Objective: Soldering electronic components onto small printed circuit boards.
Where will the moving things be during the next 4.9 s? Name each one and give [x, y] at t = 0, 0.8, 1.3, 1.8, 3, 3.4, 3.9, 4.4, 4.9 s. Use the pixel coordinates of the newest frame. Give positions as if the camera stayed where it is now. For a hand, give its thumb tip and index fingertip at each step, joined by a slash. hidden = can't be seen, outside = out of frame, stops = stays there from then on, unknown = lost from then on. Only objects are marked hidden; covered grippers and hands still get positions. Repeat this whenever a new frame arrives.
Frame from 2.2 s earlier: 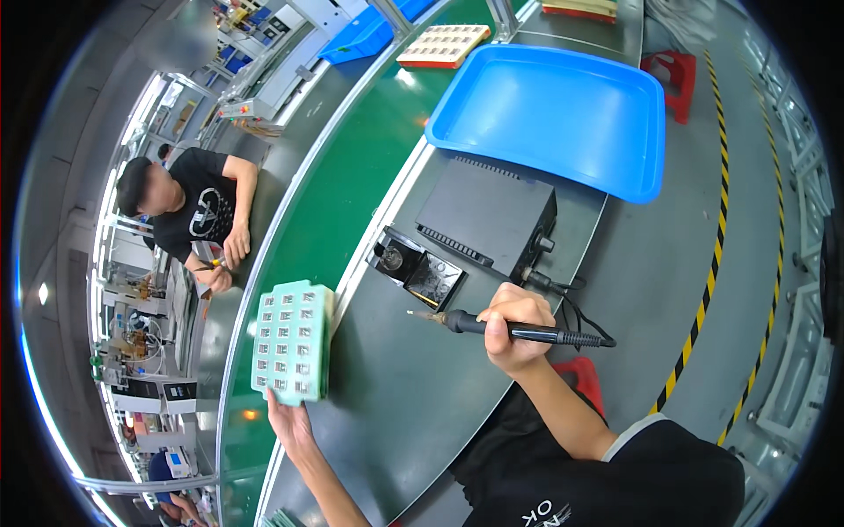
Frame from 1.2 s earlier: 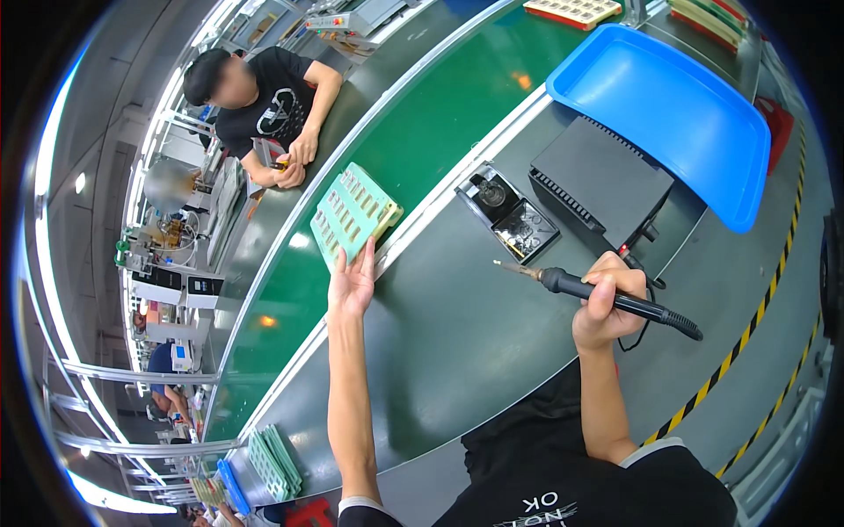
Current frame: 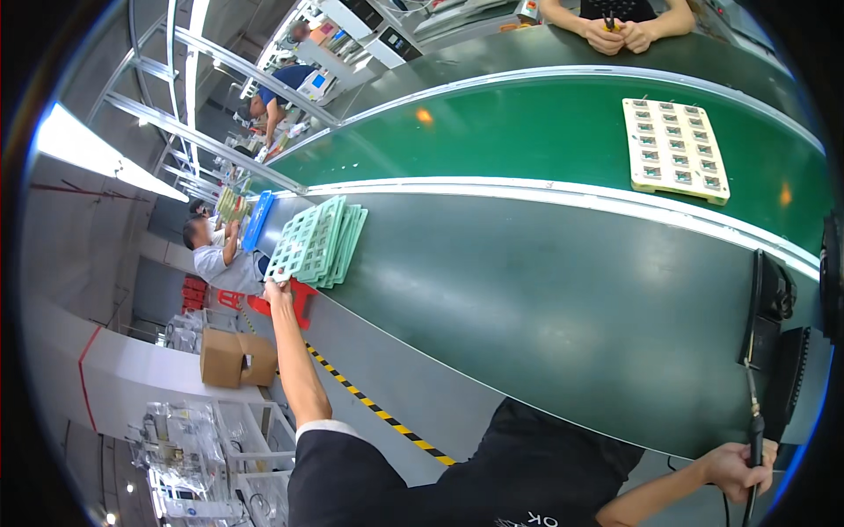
black soldering iron: [756, 441] [737, 434] [764, 410] [761, 352] [731, 307] stops
tangled solder wire: hidden hidden hidden hidden hidden [720, 220] [728, 179] [623, 361] [625, 363]
left hand: [265, 275]/[272, 270] [420, 220]/[415, 219] unknown
right hand: [770, 469]/[756, 460] [751, 447]/[745, 446] [773, 437]/[769, 433] [760, 323]/[763, 328] [606, 353]/[614, 381] [583, 386]/[591, 409] [583, 388]/[589, 413] [616, 372]/[639, 365] [608, 379]/[624, 371]

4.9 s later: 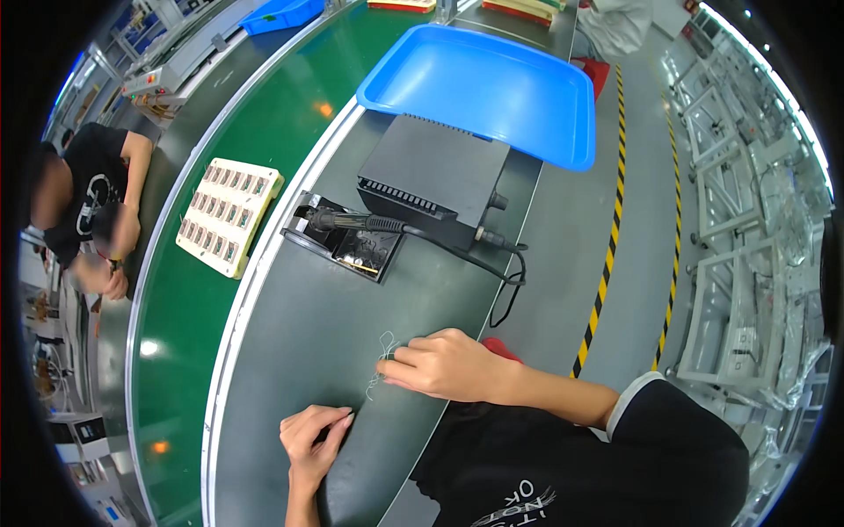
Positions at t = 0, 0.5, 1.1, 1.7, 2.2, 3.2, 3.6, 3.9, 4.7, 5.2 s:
tangled solder wire: [382, 360] [430, 265] [430, 265] [430, 265] [430, 265] hidden hidden hidden hidden hidden
left hand: [348, 416]/[342, 413] [363, 432]/[360, 434] [359, 453]/[359, 455] [238, 503]/[193, 463] [287, 471]/[257, 451] [260, 437]/[238, 420] [252, 436]/[227, 417] [248, 434]/[229, 416] [248, 432]/[232, 412] [253, 429]/[231, 409]
right hand: [395, 380]/[389, 363] [432, 336]/[432, 328] [413, 363]/[409, 333] [228, 500]/[180, 474] [265, 502]/[259, 492] [239, 459]/[249, 450] [233, 454]/[242, 450] [233, 453]/[241, 450] [235, 449]/[243, 443] [235, 449]/[243, 442]

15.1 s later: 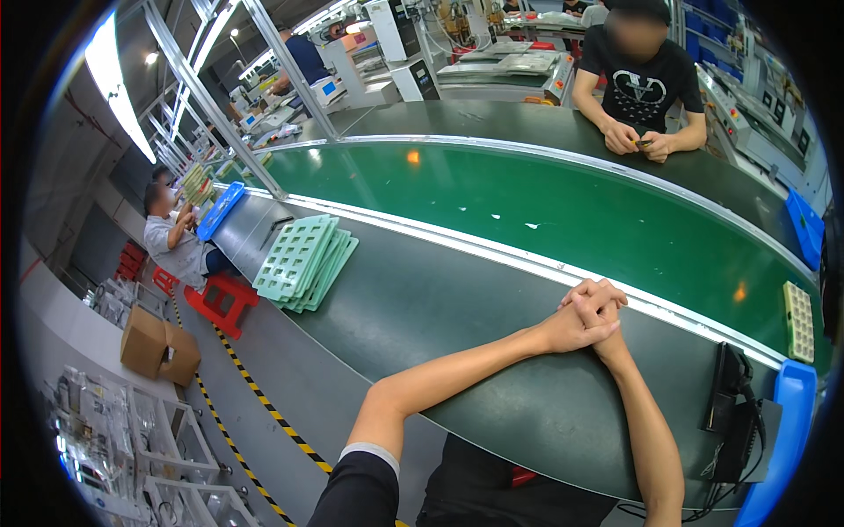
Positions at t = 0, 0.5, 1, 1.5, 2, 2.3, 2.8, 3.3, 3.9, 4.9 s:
left hand: [617, 329]/[623, 303] [618, 329]/[626, 303] [619, 330]/[624, 304] [615, 329]/[624, 294] [613, 330]/[623, 286] [620, 328]/[622, 285] [566, 259]/[571, 234] [583, 261]/[591, 254] [585, 272]/[592, 258] [581, 323]/[576, 325]
right hand: [575, 299]/[573, 305] [576, 299]/[574, 305] [575, 299]/[574, 304] [577, 298]/[573, 303] [578, 298]/[574, 304] [579, 293]/[575, 287] [575, 298]/[586, 275] outside/[524, 511] [537, 514]/[558, 524] [612, 328]/[614, 335]

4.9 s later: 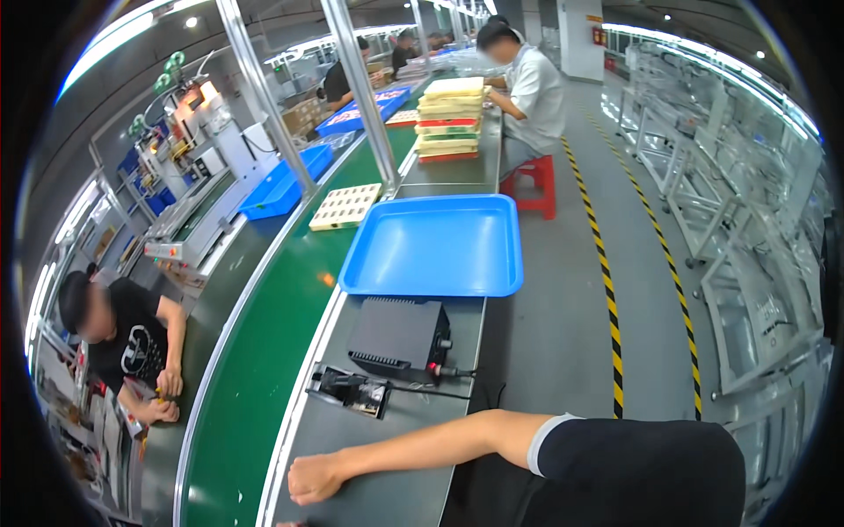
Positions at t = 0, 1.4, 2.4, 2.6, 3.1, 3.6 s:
right hand: [300, 501]/[310, 494] [295, 518]/[310, 504] [292, 513]/[305, 502] [292, 513]/[304, 504] [294, 516]/[307, 504] [299, 511]/[307, 496]

